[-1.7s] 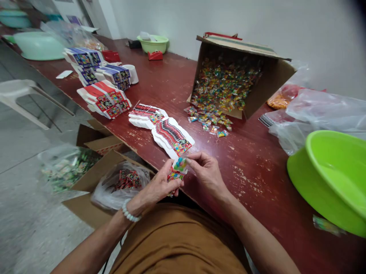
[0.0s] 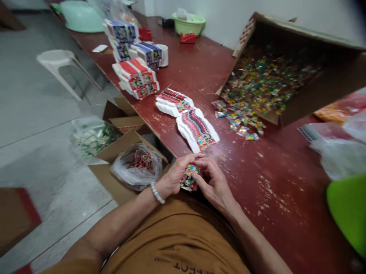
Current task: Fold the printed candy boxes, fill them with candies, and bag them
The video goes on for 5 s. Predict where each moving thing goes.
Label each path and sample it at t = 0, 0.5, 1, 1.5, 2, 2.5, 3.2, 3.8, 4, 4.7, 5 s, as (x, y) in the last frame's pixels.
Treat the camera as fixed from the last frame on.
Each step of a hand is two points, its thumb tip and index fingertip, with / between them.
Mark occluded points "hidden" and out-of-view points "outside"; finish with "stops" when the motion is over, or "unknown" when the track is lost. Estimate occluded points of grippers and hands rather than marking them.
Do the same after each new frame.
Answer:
red printed candy box: (205, 141) (205, 141) (208, 139) (212, 164) (206, 164) (207, 171) (209, 177) (214, 163) (215, 168) (214, 168) (209, 165)
left hand: (199, 157)/(206, 156) (169, 138)/(167, 128) (202, 148)/(199, 128) (218, 177)/(221, 180) (221, 172)/(220, 167) (224, 190)/(217, 185) (216, 196)/(216, 184) (222, 171)/(217, 163) (218, 167)/(207, 147) (224, 157)/(210, 146) (216, 144)/(217, 154)
right hand: (193, 173)/(191, 165) (211, 142)/(218, 135) (222, 134)/(223, 137) (225, 149)/(222, 144) (216, 158)/(217, 144) (213, 167)/(217, 171) (217, 196)/(204, 165) (223, 158)/(219, 165) (224, 158)/(227, 149) (224, 153)/(222, 157) (222, 151)/(220, 154)

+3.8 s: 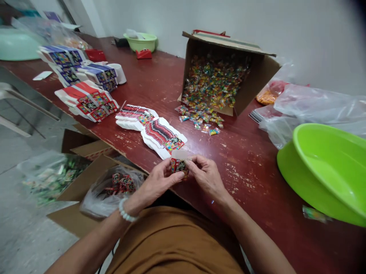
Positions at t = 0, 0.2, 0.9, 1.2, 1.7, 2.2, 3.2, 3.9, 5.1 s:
red printed candy box: (178, 168) (180, 173) (177, 174) (174, 172) (173, 168) (176, 167) (144, 210) (168, 177) (166, 181)
small clear candy packet: (214, 132) (214, 132) (214, 132) (214, 132) (214, 132) (214, 132) (213, 131) (174, 168) hidden
left hand: (185, 174)/(183, 167) (181, 172)/(170, 156) (182, 161)/(173, 154) (175, 150)/(184, 158) (175, 149)/(186, 156) (177, 148)/(184, 170) (146, 210)/(149, 199) (174, 185)/(176, 170) (171, 162)/(175, 164)
right hand: (184, 162)/(184, 169) (185, 162)/(188, 152) (182, 157)/(185, 161) (180, 156)/(182, 159) (180, 155)/(180, 159) (180, 153)/(181, 155) (212, 131)/(215, 131) (178, 162)/(176, 162) (171, 165)/(173, 168)

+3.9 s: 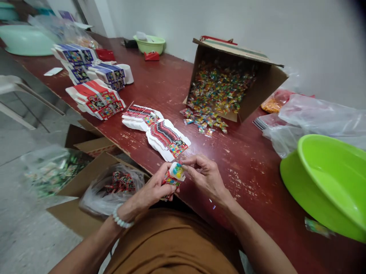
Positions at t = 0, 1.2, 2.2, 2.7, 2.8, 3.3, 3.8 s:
red printed candy box: (172, 180) (170, 184) (168, 188) (167, 186) (167, 184) stops
left hand: (178, 189)/(180, 173) (176, 166)/(179, 167) (168, 161)/(182, 164) (168, 159)/(183, 166) (169, 159)/(182, 169) (165, 159)/(177, 157) (170, 161)/(179, 159)
right hand: (183, 166)/(181, 166) (176, 169)/(177, 172) (178, 172)/(173, 176) (172, 170)/(173, 174) (172, 170)/(170, 170) stops

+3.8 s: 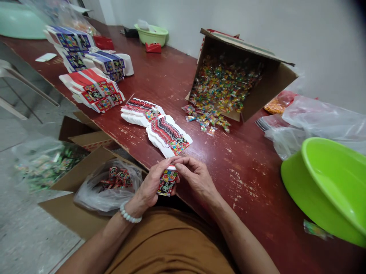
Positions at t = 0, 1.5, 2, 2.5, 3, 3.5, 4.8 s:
red printed candy box: (167, 181) (167, 181) (168, 183) (166, 183) (137, 170) hidden hidden
red printed candy box: (179, 145) (179, 145) (179, 145) (179, 145) (179, 145) (179, 145) (174, 172)
left hand: (172, 158)/(181, 157) (173, 160)/(182, 157) (172, 161)/(183, 159) (173, 161)/(183, 158) (140, 153)/(148, 151) (145, 150)/(143, 136) (189, 187)/(186, 186)
right hand: (175, 166)/(173, 166) (174, 167)/(174, 170) (175, 169)/(177, 171) (176, 171)/(175, 174) (183, 155)/(184, 146) (187, 139)/(193, 140) (182, 172)/(180, 164)

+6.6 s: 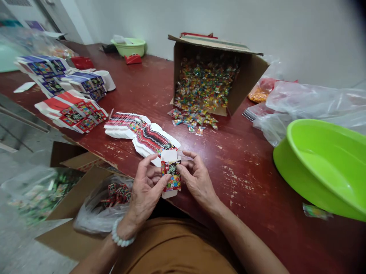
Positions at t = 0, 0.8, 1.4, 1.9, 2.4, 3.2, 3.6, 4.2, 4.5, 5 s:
red printed candy box: (171, 175) (166, 184) (164, 186) (166, 207) (163, 202) (158, 195) (156, 198) (155, 197) (151, 198) hidden
small clear candy packet: (199, 131) (199, 131) (199, 131) (199, 130) (198, 138) hidden hidden hidden hidden hidden
left hand: (172, 175)/(157, 156) (169, 168)/(171, 165) (163, 163)/(176, 176) (168, 192)/(173, 188) unknown
right hand: (178, 166)/(180, 154) (174, 170)/(173, 170) (169, 169)/(167, 172) (197, 131)/(196, 128) (193, 138)/(196, 138) (167, 175)/(167, 165) (163, 182)/(158, 182) (156, 181)/(164, 184) (158, 189)/(155, 187) (171, 151)/(178, 144)

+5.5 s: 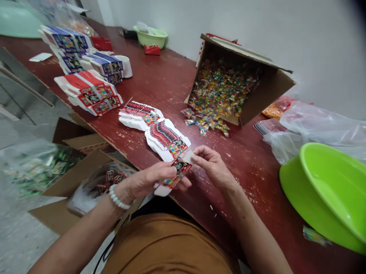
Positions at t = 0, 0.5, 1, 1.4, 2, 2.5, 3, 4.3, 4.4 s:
red printed candy box: (176, 173) (177, 184) (178, 181) (178, 189) (175, 187) (181, 175) (182, 174) (173, 180) (174, 179)
left hand: (178, 169)/(187, 171) (186, 197)/(194, 189) (192, 199)/(193, 196) (189, 209)/(192, 191) (190, 206)/(189, 192) (197, 187)/(190, 182) (186, 174)/(174, 156) (178, 160)/(183, 175) (178, 160)/(184, 172)
right hand: (192, 156)/(194, 157) (190, 172)/(188, 159) (187, 178)/(189, 164) (189, 190)/(187, 192) (190, 220)/(180, 167) (190, 170)/(188, 176) (187, 171)/(194, 160) (178, 165)/(179, 165) (179, 164)/(180, 165)

